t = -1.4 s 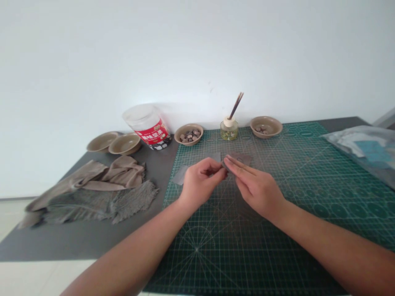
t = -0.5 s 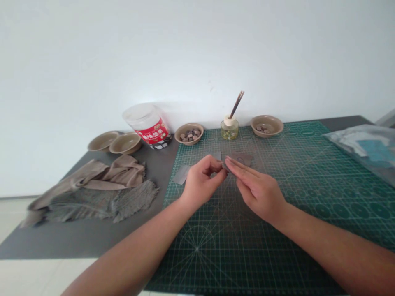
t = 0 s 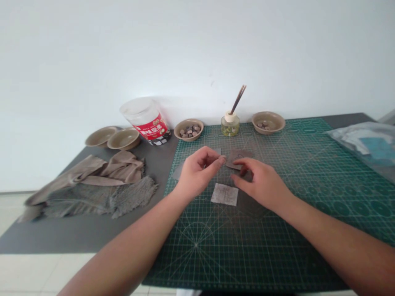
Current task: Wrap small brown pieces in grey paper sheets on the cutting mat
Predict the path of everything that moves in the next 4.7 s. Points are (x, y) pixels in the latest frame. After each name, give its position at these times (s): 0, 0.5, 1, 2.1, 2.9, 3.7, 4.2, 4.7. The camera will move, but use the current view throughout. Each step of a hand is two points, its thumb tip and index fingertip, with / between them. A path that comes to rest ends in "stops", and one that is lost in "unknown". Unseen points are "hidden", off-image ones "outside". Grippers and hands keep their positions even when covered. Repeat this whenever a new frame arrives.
small brown piece: (223, 159) (232, 183) (234, 193) (235, 198) (235, 200) (235, 198) (236, 197) (232, 198)
left hand: (225, 160)/(219, 164) (227, 173)/(224, 178) (222, 199)/(226, 192) stops
right hand: (234, 177)/(233, 164) (236, 189)/(233, 185) (236, 200)/(231, 196) (238, 200)/(235, 196) (237, 206)/(235, 203) (237, 204)/(237, 202) (236, 203)/(237, 201) (235, 201)/(237, 199)

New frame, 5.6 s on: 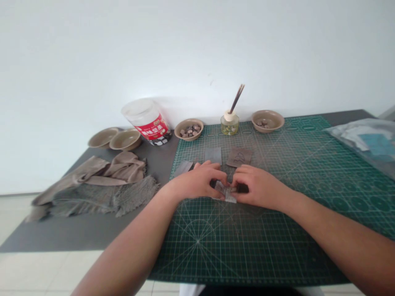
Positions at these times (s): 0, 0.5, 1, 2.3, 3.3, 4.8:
small grey paper sheet: (225, 193) (224, 193) (224, 193) (226, 195) (315, 121) (289, 154)
small brown piece: (233, 189) (234, 194) (233, 198) (219, 160) (204, 145) (223, 161)
left hand: (224, 199)/(226, 190) (224, 200)/(226, 190) (223, 199)/(225, 190) (221, 159)/(214, 159) (207, 146)/(205, 146) (225, 164)/(222, 164)
right hand: (236, 196)/(239, 194) (236, 200)/(238, 197) (237, 201)/(238, 200) (230, 198)/(230, 192) (307, 127)/(312, 119) (231, 162)/(235, 159)

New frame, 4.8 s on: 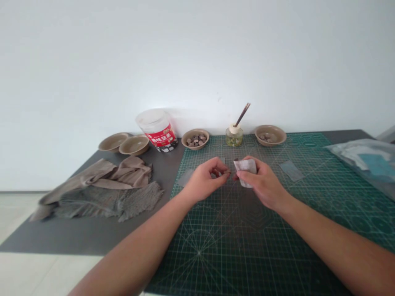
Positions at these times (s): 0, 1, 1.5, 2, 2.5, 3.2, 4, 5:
brown and pale grey paper sheet: (246, 171) (244, 175) (242, 176) (242, 179) (242, 179) (240, 179) (240, 181) (240, 182)
left hand: (230, 175)/(226, 174) (233, 183)/(230, 175) (233, 184)/(231, 177) (233, 186)/(231, 177) (233, 186)/(231, 178) (232, 183)/(231, 176) (231, 187)/(230, 180) (232, 187)/(231, 181)
right hand: (235, 173)/(239, 171) (237, 180)/(229, 175) (236, 182)/(229, 177) (236, 183)/(228, 176) (236, 184)/(227, 177) (236, 183)/(227, 174) (236, 186)/(227, 179) (236, 187)/(227, 181)

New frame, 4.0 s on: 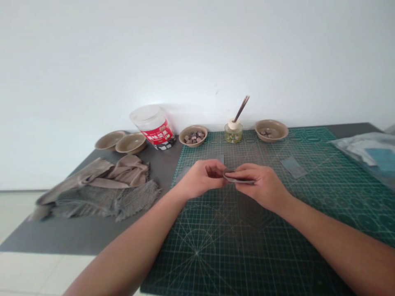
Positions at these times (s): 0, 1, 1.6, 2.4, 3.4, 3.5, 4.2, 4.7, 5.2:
brown and pale grey paper sheet: (239, 179) (239, 180) (239, 181) (232, 176) (245, 167) (246, 168) (232, 176) (245, 168) (231, 176)
left hand: (229, 185)/(228, 177) (231, 185)/(229, 179) (230, 186)/(229, 178) (229, 175)/(224, 173) (229, 170)/(221, 169) (228, 172)/(223, 169) (226, 173)/(219, 175) (228, 168)/(224, 164) (224, 171)/(221, 171)
right hand: (235, 184)/(225, 177) (235, 185)/(225, 179) (236, 183)/(226, 176) (237, 180)/(221, 164) (243, 170)/(233, 154) (244, 171)/(234, 153) (237, 180)/(225, 163) (243, 171)/(234, 155) (239, 182)/(224, 166)

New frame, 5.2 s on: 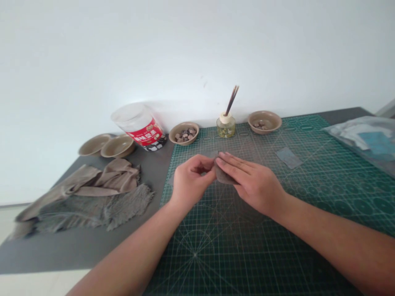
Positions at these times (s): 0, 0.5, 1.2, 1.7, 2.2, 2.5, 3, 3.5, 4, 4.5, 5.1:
brown and pale grey paper sheet: (224, 173) (222, 180) (222, 179) (232, 171) (233, 187) (233, 187) (232, 185) stops
small brown piece: hidden hidden (212, 164) (210, 163) (223, 168) (230, 171) (236, 186) (237, 186) (229, 182) (230, 183) (236, 185)
left hand: (217, 169)/(215, 169) (218, 170)/(215, 171) (220, 168)/(210, 173) (217, 166)/(208, 167) (227, 173)/(216, 165) (231, 176)/(224, 171) (226, 189)/(233, 178) (224, 187)/(232, 177) (220, 182)/(230, 179) stops
right hand: (234, 178)/(216, 163) (236, 180)/(213, 163) (235, 180)/(213, 160) (232, 172)/(223, 168) (233, 180)/(225, 172) (235, 182)/(232, 178) (235, 189)/(237, 190) (237, 190)/(239, 192) (234, 189)/(236, 191) (235, 189)/(237, 192) (235, 189)/(239, 193)

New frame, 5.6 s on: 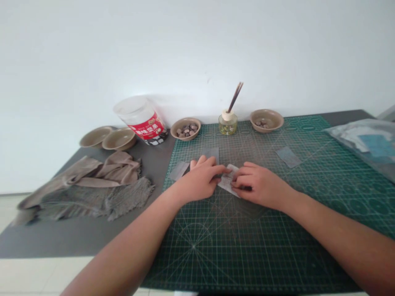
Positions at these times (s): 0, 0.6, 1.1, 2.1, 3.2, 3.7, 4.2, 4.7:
brown and pale grey paper sheet: (230, 181) (231, 182) (232, 182) (239, 175) (249, 172) (252, 172) (249, 173) (245, 172)
small brown piece: (234, 184) (237, 175) (234, 171) (216, 161) (226, 167) (228, 171) hidden hidden
left hand: (219, 178)/(230, 173) (219, 178)/(231, 172) (219, 179)/(231, 172) (216, 163)/(216, 160) (229, 174)/(217, 172) (232, 173)/(220, 172) (236, 189)/(234, 180) (234, 187)/(235, 181)
right hand: (235, 186)/(238, 190) (236, 181)/(239, 184) (235, 176)/(237, 179) (237, 176)/(234, 164) (243, 177)/(240, 170) (250, 182)/(242, 165) (243, 168)/(236, 171) (237, 179)/(237, 170)

